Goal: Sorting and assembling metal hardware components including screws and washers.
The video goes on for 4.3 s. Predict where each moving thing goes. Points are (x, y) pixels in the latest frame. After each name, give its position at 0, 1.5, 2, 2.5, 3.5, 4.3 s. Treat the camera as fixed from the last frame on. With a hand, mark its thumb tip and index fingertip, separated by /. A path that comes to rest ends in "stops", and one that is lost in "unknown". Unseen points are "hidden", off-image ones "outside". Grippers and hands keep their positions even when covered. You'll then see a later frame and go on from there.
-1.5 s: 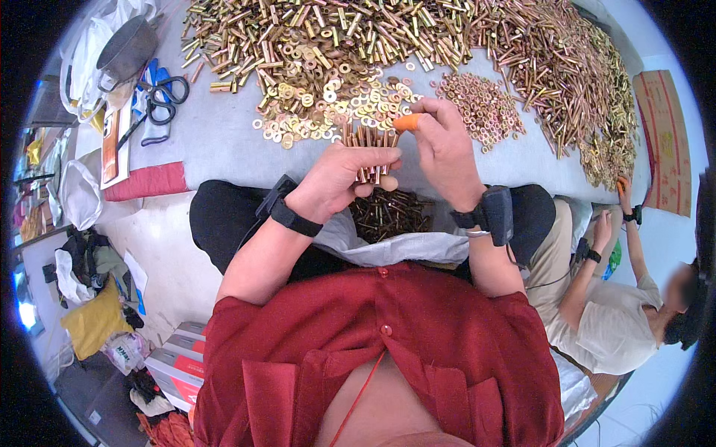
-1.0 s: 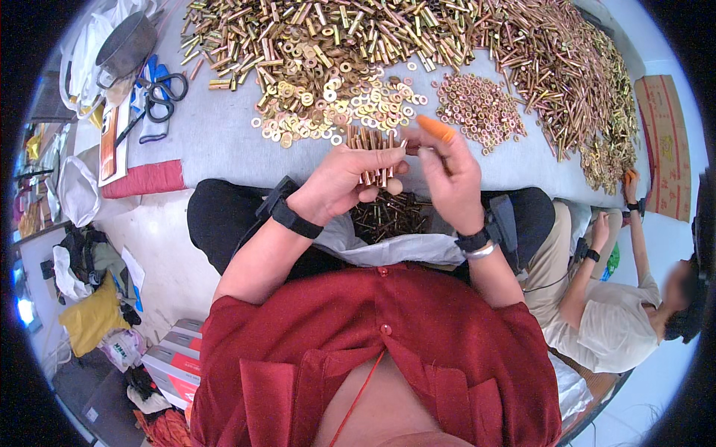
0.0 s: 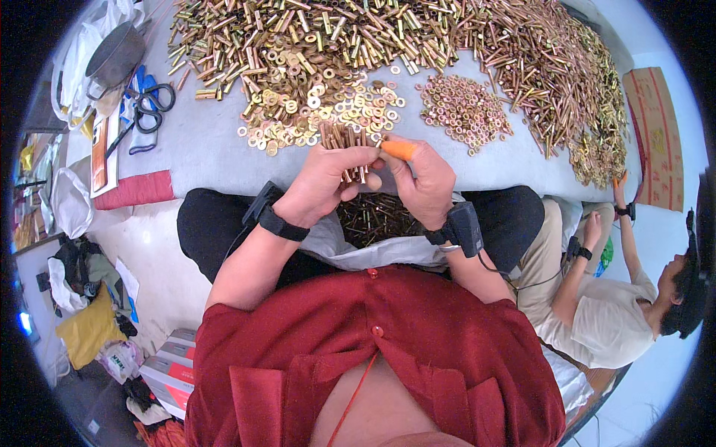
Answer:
bunch of brass bolts: (346, 148) (350, 149) (355, 151) (346, 142) (360, 166) (355, 163)
brass sleeve anchor bolt: (378, 151) (380, 155) (388, 156) (383, 143) (404, 181) hidden
left hand: (372, 151)/(376, 147) (381, 164)/(374, 155) (386, 164)/(377, 156) (381, 148)/(378, 150) (386, 181)/(380, 181) (380, 167)/(382, 165)
right hand: (386, 157)/(390, 143) (395, 157)/(391, 144) (396, 144)/(398, 138) (453, 124)/(392, 134) (411, 81)/(418, 73) (401, 141)/(390, 131)

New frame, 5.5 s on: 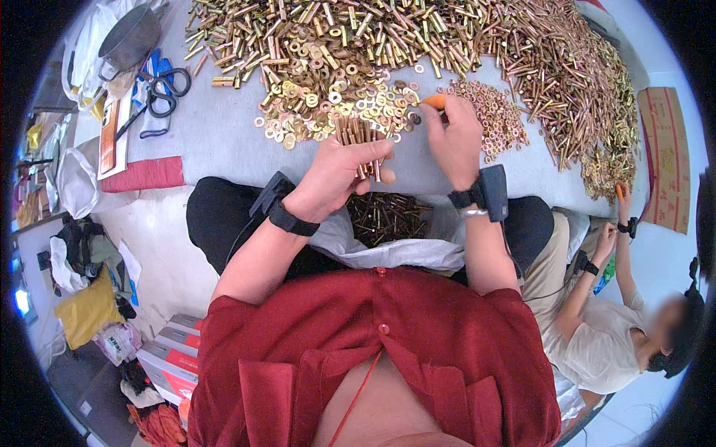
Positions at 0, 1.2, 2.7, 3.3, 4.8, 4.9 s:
brass sleeve anchor bolt: (390, 133) (393, 144) (399, 141) (404, 175) hidden hidden
left hand: (389, 143)/(386, 140) (393, 154)/(385, 147) (399, 152)/(393, 144) (397, 157)/(393, 152) (387, 157)/(389, 151) (387, 154)/(390, 148)
right hand: (426, 108)/(430, 104) (445, 127)/(451, 124) (472, 128)/(407, 127) (472, 142)/(442, 130) (429, 87)/(442, 76) (432, 82)/(444, 72)

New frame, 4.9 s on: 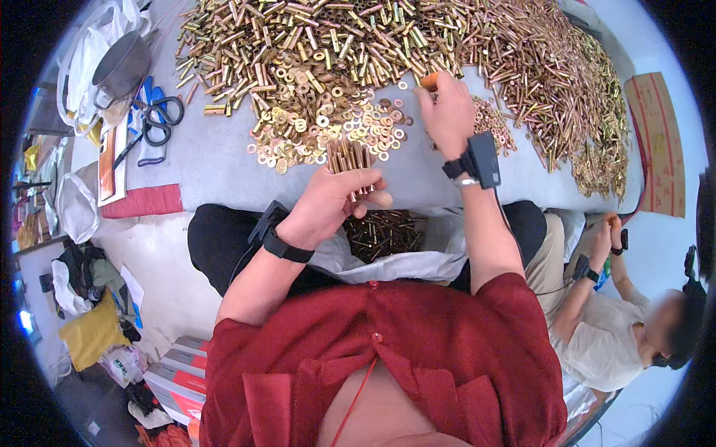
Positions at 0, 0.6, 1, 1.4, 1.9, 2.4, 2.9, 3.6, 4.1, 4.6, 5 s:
bunch of brass bolts: (349, 162) (351, 158) (356, 159) (341, 149) (342, 147) (353, 157) (348, 152) (362, 161) (357, 156) (355, 156) (368, 172)
brass sleeve anchor bolt: hidden (395, 127) (391, 148) (365, 137) (370, 143) (383, 158) (377, 152) (389, 165) (390, 157) (388, 158) (405, 181)
left hand: (374, 170)/(376, 163) (377, 166)/(378, 155) (379, 168)/(381, 159) (363, 149)/(368, 148) (371, 159)/(368, 149) (381, 168)/(379, 157) (376, 164)/(372, 154) (386, 176)/(379, 163) (385, 170)/(380, 157) (385, 168)/(381, 159) (396, 189)/(387, 182)
right hand: (415, 94)/(425, 83) (398, 131)/(402, 110) (395, 147)/(395, 130) (400, 96)/(405, 94) (391, 114)/(393, 113) (400, 152)/(400, 139) (418, 111)/(408, 103) (395, 146)/(397, 140) (459, 134)/(401, 138) (465, 134)/(401, 138) (435, 120)/(414, 137)

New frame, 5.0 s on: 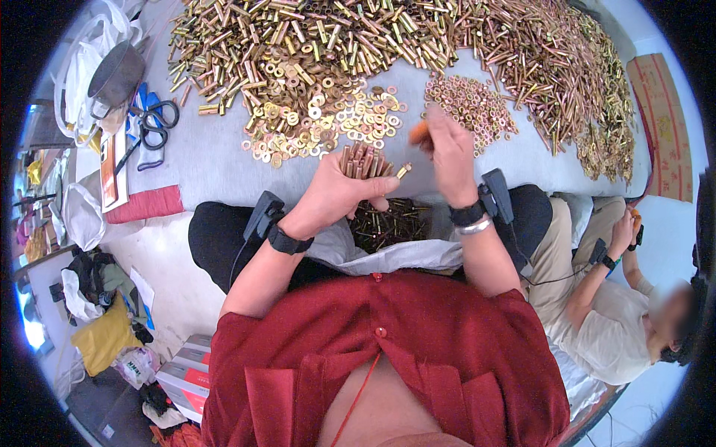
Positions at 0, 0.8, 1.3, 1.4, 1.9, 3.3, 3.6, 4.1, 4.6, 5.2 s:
bunch of brass bolts: (365, 164) (348, 154) (363, 165) (362, 165) (355, 155) (344, 152) (336, 145) (349, 148) (349, 148) (357, 153)
brass sleeve anchor bolt: hidden (394, 115) (396, 157) (394, 156) (381, 148) (368, 147) (361, 139) (379, 148) (379, 149) (384, 153)
left hand: (395, 180)/(386, 174) (372, 156)/(374, 149) (390, 176)/(387, 173) (389, 176)/(386, 171) (381, 165)/(378, 158) (368, 152)/(371, 150) (365, 148)/(363, 144) (377, 161)/(373, 153) (378, 160)/(374, 154) (381, 167)/(372, 153)
right hand: (432, 108)/(412, 127) (393, 121)/(392, 107) (407, 155)/(405, 139) (404, 158)/(399, 148) (390, 141)/(389, 131) (402, 160)/(407, 146) (411, 108)/(415, 100) (393, 142)/(394, 136) (418, 143)/(427, 131) (404, 145)/(397, 132)

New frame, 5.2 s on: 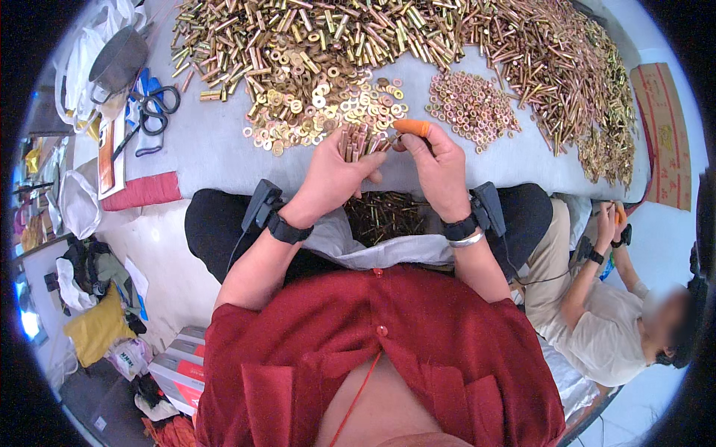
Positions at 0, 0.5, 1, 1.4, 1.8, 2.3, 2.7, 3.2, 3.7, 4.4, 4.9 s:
bunch of brass bolts: (360, 144) (365, 148) (368, 149) (370, 155) (371, 159) (365, 147) (355, 141) (364, 155) (332, 134) (333, 138) (327, 133)
brass sleeve anchor bolt: (387, 145) (389, 149) (393, 151) (393, 155) (393, 156) (392, 148) (386, 139) (397, 164) hidden hidden hidden
left hand: (384, 159)/(374, 145) (386, 161)/(378, 150) (388, 162)/(380, 149) (387, 166)/(381, 152) (390, 166)/(381, 153) (392, 160)/(383, 145) (384, 150)/(380, 141) (391, 169)/(383, 164) (358, 139)/(355, 134) (352, 134)/(360, 132) (350, 127)/(354, 125)
right hand: (407, 138)/(401, 125) (402, 144)/(401, 124) (405, 148)/(399, 131) (408, 152)/(402, 137) (406, 152)/(406, 139) (405, 140)/(397, 131) (462, 129)/(401, 130) (422, 118)/(411, 104) (360, 99)/(368, 77) (417, 73)/(415, 62) (407, 74)/(406, 62)

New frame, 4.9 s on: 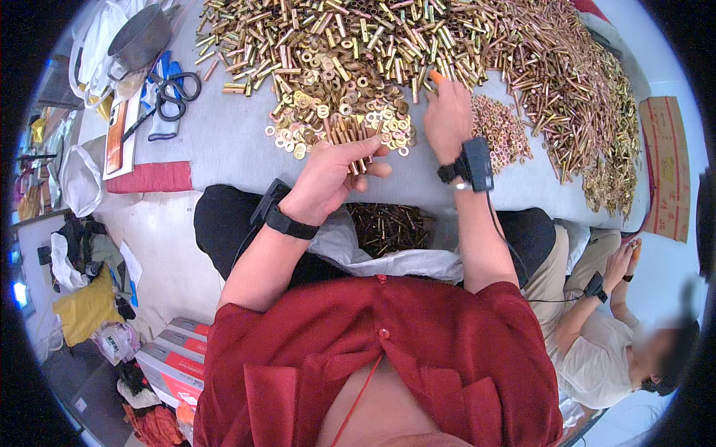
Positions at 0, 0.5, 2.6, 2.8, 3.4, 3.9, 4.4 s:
bunch of brass bolts: (351, 141) (368, 148) (371, 150) (387, 148) (379, 146) (365, 144) (382, 164)
left hand: (375, 138)/(378, 136) (393, 160)/(391, 156) (399, 161)/(395, 154) (403, 155)/(397, 143) (405, 155)/(405, 146) (393, 148)/(395, 143) (406, 171)/(406, 164)
right hand: (431, 91)/(431, 79) (432, 157)/(420, 143) (420, 155)/(419, 141) (423, 153)/(419, 143) (425, 141)/(411, 141) (477, 143)/(417, 136) (422, 99)/(425, 82)

